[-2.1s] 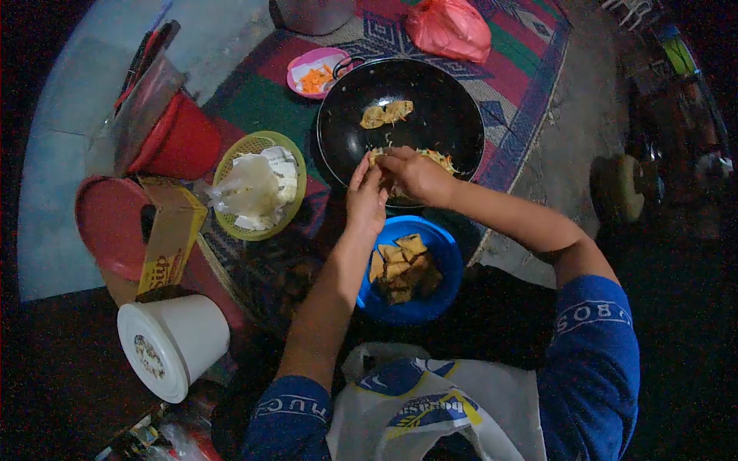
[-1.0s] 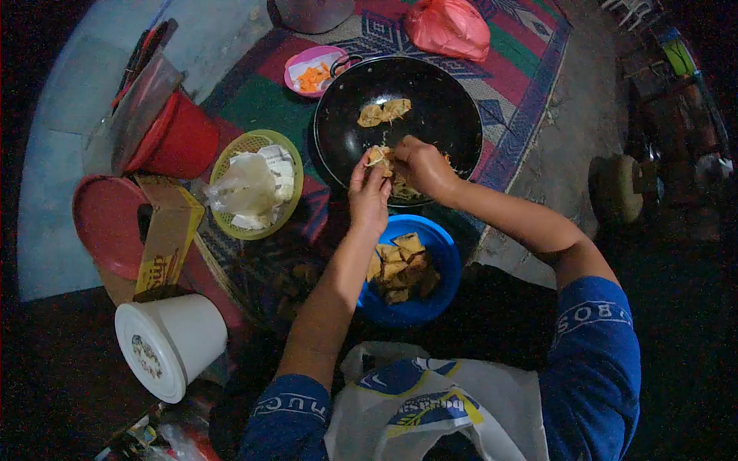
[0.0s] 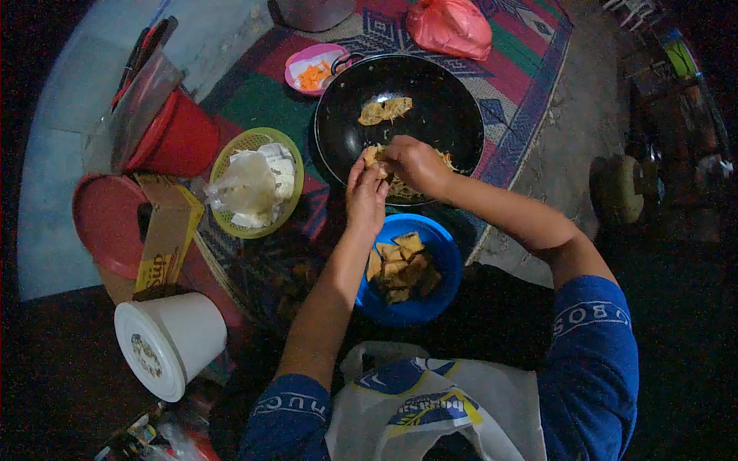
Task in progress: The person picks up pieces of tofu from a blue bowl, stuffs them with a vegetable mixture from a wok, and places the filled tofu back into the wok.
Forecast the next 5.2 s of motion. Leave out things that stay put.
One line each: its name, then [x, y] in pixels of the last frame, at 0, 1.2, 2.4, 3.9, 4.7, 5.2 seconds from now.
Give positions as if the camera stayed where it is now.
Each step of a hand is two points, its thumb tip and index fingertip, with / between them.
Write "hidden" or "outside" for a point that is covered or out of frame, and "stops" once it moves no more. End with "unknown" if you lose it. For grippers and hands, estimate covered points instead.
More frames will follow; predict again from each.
fried tofu piece: [374, 159] [373, 157] [373, 156] [374, 103] [379, 94] [379, 94]
left hand: [375, 167]/[368, 153] [373, 166]/[366, 151] [371, 163]/[364, 148] [398, 276]/[402, 267] [398, 180]/[397, 168] [392, 183]/[389, 164]
right hand: [391, 167]/[385, 157] [393, 155]/[385, 131] [380, 154]/[380, 145] [385, 101]/[384, 75] [404, 188]/[404, 168] [430, 165]/[423, 150]

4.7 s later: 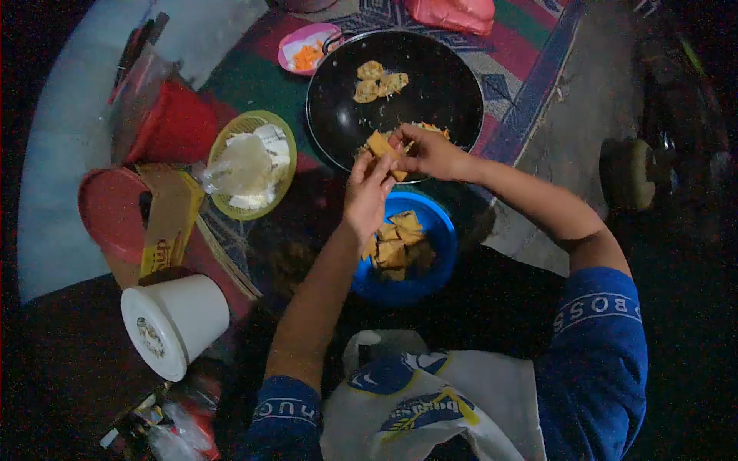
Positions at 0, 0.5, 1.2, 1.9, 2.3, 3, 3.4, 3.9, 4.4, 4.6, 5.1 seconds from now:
fried tofu piece: [385, 153] [380, 148] [392, 142] [391, 136] [389, 134] [386, 129] [387, 130] [386, 130] [381, 129] [387, 128] [383, 141]
left hand: [386, 158]/[385, 145] [382, 161]/[379, 141] [390, 144]/[390, 134] [394, 144]/[388, 130] [391, 146]/[384, 132] [390, 140]/[380, 127] [387, 140]/[382, 126] [390, 140]/[383, 126] [380, 135]/[376, 122] [390, 137]/[386, 124] [380, 140]/[377, 132]
right hand: [393, 166]/[394, 145] [425, 141]/[418, 127] [433, 138]/[429, 133] [406, 141]/[399, 132] [408, 148]/[398, 133] [410, 139]/[403, 132] [406, 129]/[399, 114] [402, 140]/[393, 129] [404, 127]/[400, 125] [403, 137]/[397, 129] [432, 137]/[426, 129]

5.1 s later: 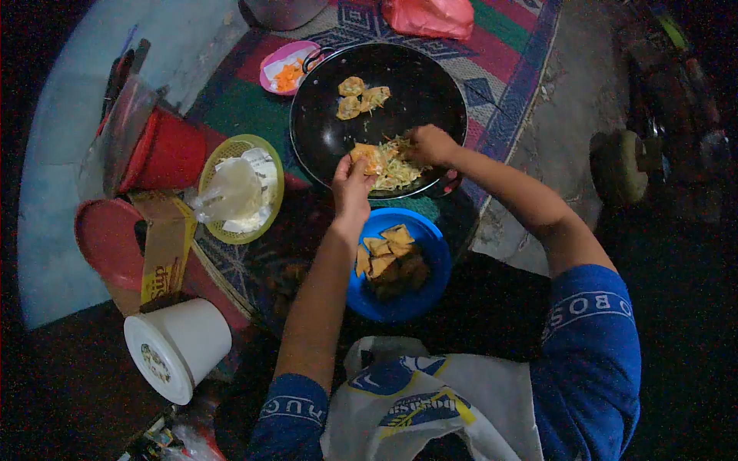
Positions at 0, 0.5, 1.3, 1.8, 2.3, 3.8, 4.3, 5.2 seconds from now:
fried tofu piece: [367, 159] [372, 156] [366, 152] [363, 148] [373, 154] [368, 137] [370, 71] [375, 79]
left hand: [363, 158]/[360, 150] [374, 156]/[370, 149] [368, 155]/[364, 148] [364, 156]/[362, 147] [373, 156]/[371, 147] [369, 135]/[366, 138] [330, 148]/[327, 148] [403, 246]/[405, 235]
right hand: [416, 150]/[410, 142] [393, 138]/[394, 139] [386, 163]/[374, 149] [384, 166]/[375, 157] [383, 157]/[386, 144] [377, 156]/[369, 125] [374, 83]/[376, 63] [421, 138]/[408, 127]

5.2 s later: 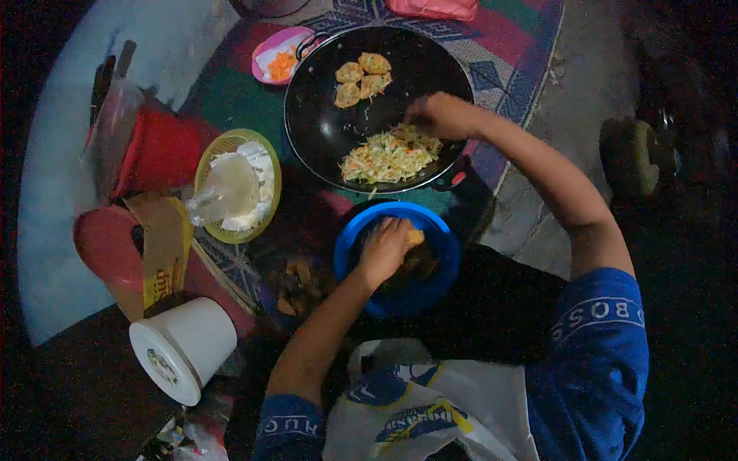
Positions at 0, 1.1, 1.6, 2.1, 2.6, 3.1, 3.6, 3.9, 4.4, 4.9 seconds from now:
fried tofu piece: [413, 237] [367, 153] [366, 150] [368, 152] [368, 152] [379, 147] [370, 143] stops
left hand: [408, 241]/[410, 230] [357, 161]/[348, 145] [360, 154]/[352, 142] [361, 156]/[354, 144] [363, 155]/[356, 144] [380, 154]/[368, 141] [374, 152]/[362, 143] stops
right hand: [425, 126]/[411, 115] [416, 151]/[407, 134] [410, 154]/[395, 143] [414, 156]/[398, 143] [429, 152]/[418, 144] [391, 151]/[383, 137] [389, 155]/[376, 141] [390, 163]/[370, 131] [393, 151]/[389, 144] [390, 137]/[386, 126]

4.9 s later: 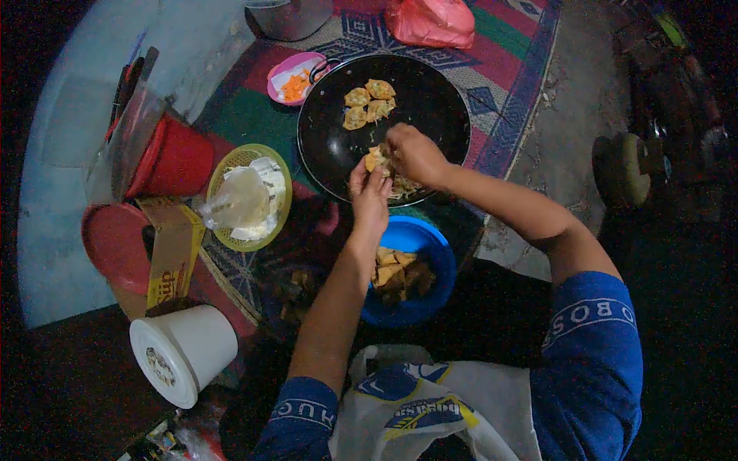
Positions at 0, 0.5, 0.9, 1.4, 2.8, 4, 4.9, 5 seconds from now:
fried tofu piece: [377, 160] [375, 161] [379, 153] [373, 147] [378, 155] [347, 123] [336, 111] [336, 111]
left hand: [380, 168]/[367, 159] [378, 167]/[370, 158] [370, 159]/[361, 152] [375, 156]/[362, 149] [375, 159]/[364, 154] [340, 143]/[334, 145] [345, 173]/[345, 170] [359, 172]/[361, 169]
right hand: [394, 155]/[391, 145] [391, 168]/[385, 161] [394, 163]/[398, 146] [395, 157]/[390, 152] [382, 161]/[377, 147] [359, 138]/[347, 110] [412, 251]/[409, 250] [420, 270]/[418, 265]

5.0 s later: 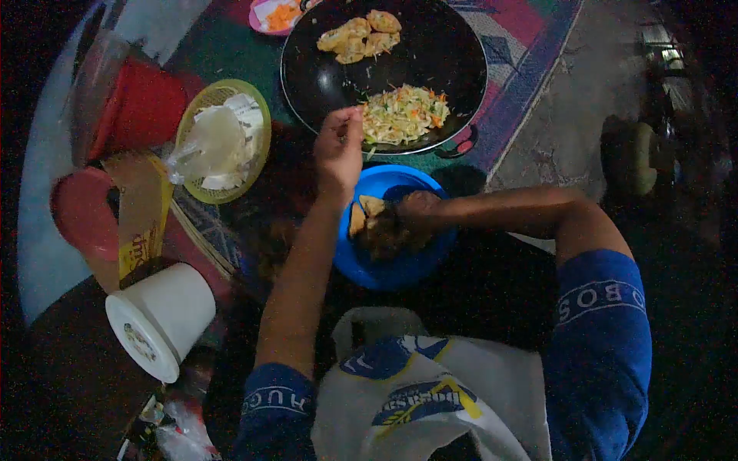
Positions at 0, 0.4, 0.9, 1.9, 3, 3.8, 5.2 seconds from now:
fried tofu piece: hidden [385, 149] [319, 101] [367, 107] [358, 103] [351, 92] [347, 90]
left hand: [357, 115]/[358, 111] [366, 126]/[371, 124] [324, 113]/[308, 93] [355, 109]/[355, 94] [352, 106]/[347, 93] [356, 106]/[346, 92] [352, 105]/[337, 88]
right hand: [415, 229]/[413, 223] [393, 173]/[399, 151] [374, 160]/[371, 138] [401, 113]/[392, 96] [387, 96]/[378, 91] [377, 103]/[370, 94] [381, 111]/[368, 99]

